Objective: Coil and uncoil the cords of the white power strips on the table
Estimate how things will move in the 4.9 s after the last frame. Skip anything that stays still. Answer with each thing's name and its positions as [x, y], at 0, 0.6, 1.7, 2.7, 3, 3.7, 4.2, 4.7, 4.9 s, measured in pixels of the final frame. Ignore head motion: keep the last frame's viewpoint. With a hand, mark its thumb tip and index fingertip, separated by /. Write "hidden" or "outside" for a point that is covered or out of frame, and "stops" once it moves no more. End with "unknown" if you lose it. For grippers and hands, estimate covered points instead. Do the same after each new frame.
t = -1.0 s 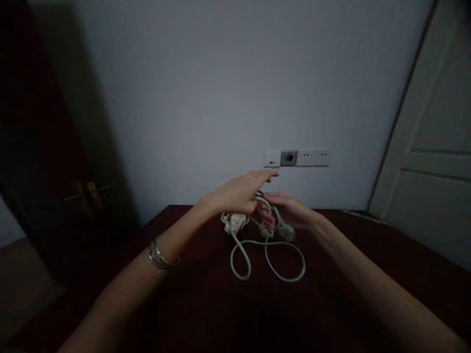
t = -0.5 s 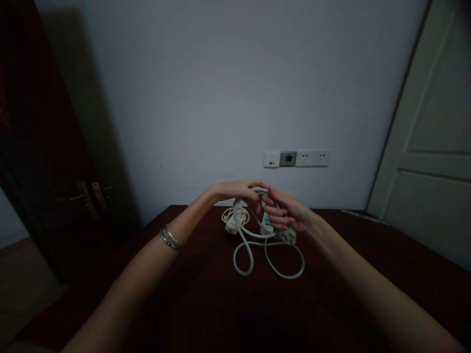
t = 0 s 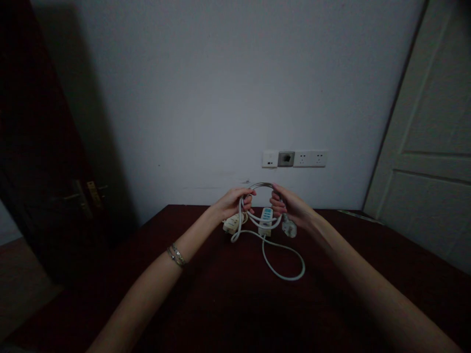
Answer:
left hand: [254, 192]/[256, 195] [257, 197]/[261, 186] [256, 189]/[260, 206] [250, 201]/[260, 205] [261, 203]/[265, 195] [249, 194]/[254, 204] [254, 195]/[253, 206] [251, 193]/[251, 208] [246, 190]/[248, 204]
right hand: [271, 184]/[277, 199] [269, 195]/[272, 207] [269, 192]/[274, 207] [271, 194]/[279, 210] [262, 198]/[272, 212] [265, 195]/[262, 206] [257, 200]/[260, 206] [275, 185]/[272, 197] [273, 188]/[271, 199]

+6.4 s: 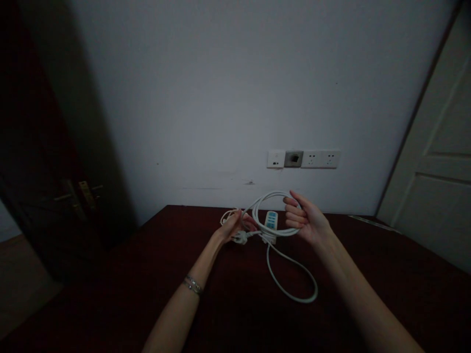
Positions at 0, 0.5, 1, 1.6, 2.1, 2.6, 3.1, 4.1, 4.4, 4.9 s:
left hand: [242, 207]/[254, 223] [262, 217]/[265, 222] [233, 185]/[234, 196] [238, 201]/[239, 209] [249, 201]/[246, 210] [251, 200]/[245, 206] [247, 196]/[241, 191] [257, 205]/[252, 202] [254, 204]/[247, 193] [256, 200]/[249, 205]
right hand: [289, 191]/[297, 206] [282, 195]/[291, 211] [263, 233]/[259, 241] [283, 235]/[287, 241] [262, 224]/[260, 226] [266, 208]/[274, 222] [269, 203]/[275, 223] [272, 199]/[272, 216] [267, 206]/[270, 218] [272, 209]/[272, 186]

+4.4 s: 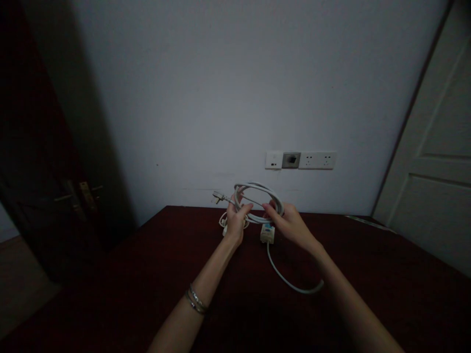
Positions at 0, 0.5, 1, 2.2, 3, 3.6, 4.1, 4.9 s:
white power strip with blue sockets and cord: [268, 229] [270, 229] [269, 233] [270, 234] [281, 253] [274, 245] [273, 246] [276, 253]
left hand: [252, 204]/[245, 193] [254, 200]/[246, 205] [250, 197]/[242, 199] [215, 199]/[195, 200] [230, 238]/[232, 229] [237, 226]/[239, 218] [251, 216]/[245, 216] [238, 208]/[232, 204]
right hand: [264, 206]/[267, 218] [269, 208]/[269, 186] [263, 210]/[260, 206] [302, 258]/[306, 266] [283, 227]/[277, 229] [274, 195]/[268, 197] [268, 192]/[265, 196] [279, 207]/[278, 211]

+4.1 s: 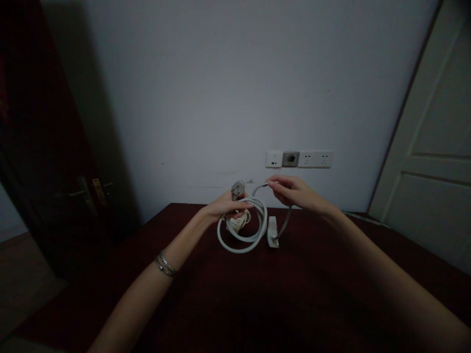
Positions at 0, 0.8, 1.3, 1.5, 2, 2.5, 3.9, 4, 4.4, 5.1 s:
white power strip with blue sockets and cord: [273, 231] [276, 239] [273, 239] [267, 239] [264, 242] [264, 240] [274, 251] [275, 251] [274, 248] [274, 247]
left hand: [254, 206]/[248, 206] [242, 200]/[236, 197] [234, 199]/[240, 190] [226, 185]/[231, 179] [217, 187]/[223, 183] [217, 186]/[221, 180] [221, 195]/[227, 193] [222, 195]/[228, 193] [233, 211]/[242, 204] [248, 195]/[253, 191]
right hand: [269, 184]/[266, 189] [279, 199]/[278, 204] [272, 197]/[267, 211] [261, 215]/[256, 214] [268, 242]/[251, 223] [272, 247]/[257, 241] [265, 249]/[260, 248] [264, 251]/[260, 249] [259, 198]/[248, 198] [259, 205]/[261, 212]

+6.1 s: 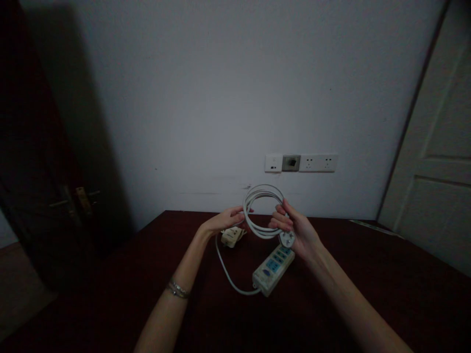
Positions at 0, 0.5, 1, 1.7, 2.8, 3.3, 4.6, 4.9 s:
white power strip with blue sockets and cord: [274, 269] [276, 269] [281, 270] [283, 264] [274, 268] [269, 267] [273, 259] [276, 258]
left hand: [248, 217]/[253, 216] [246, 239]/[247, 240] [256, 232]/[264, 216] [253, 229]/[253, 230] [256, 226]/[257, 215] [252, 222]/[256, 217] [258, 227]/[262, 221] [258, 235]/[257, 226]
right hand: [281, 200]/[284, 213] [311, 192]/[314, 202] [265, 225]/[264, 250] [271, 215]/[273, 225] [264, 233]/[260, 227] [265, 240]/[259, 228] [272, 204]/[281, 226] [275, 201]/[288, 224]

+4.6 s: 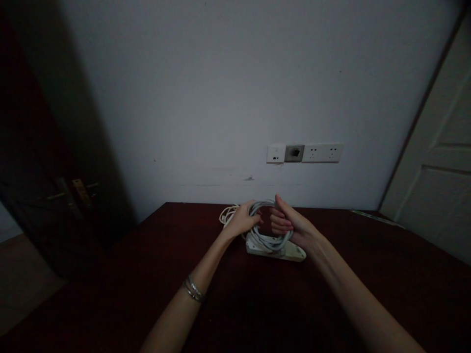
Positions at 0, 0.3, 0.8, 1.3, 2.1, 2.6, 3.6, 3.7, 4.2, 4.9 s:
white power strip with blue sockets and cord: [276, 250] [279, 249] [275, 250] [275, 249] [273, 250] [272, 248] [275, 223] [276, 216] [268, 200] [282, 190]
left hand: [260, 219]/[264, 213] [261, 226]/[260, 218] [246, 191]/[252, 216] [251, 195]/[252, 206] [260, 200]/[253, 205] [245, 189]/[258, 198] [258, 202]/[256, 203] [257, 202]/[257, 202] [246, 203]/[244, 200] [255, 202]/[242, 191]
right hand: [276, 196]/[284, 217] [279, 192]/[292, 215] [277, 195]/[281, 209] [275, 192]/[272, 206] [267, 206]/[273, 215] [276, 191]/[279, 200] [285, 168]/[286, 178] [276, 179]/[280, 189] [261, 204]/[263, 209] [271, 197]/[271, 197]

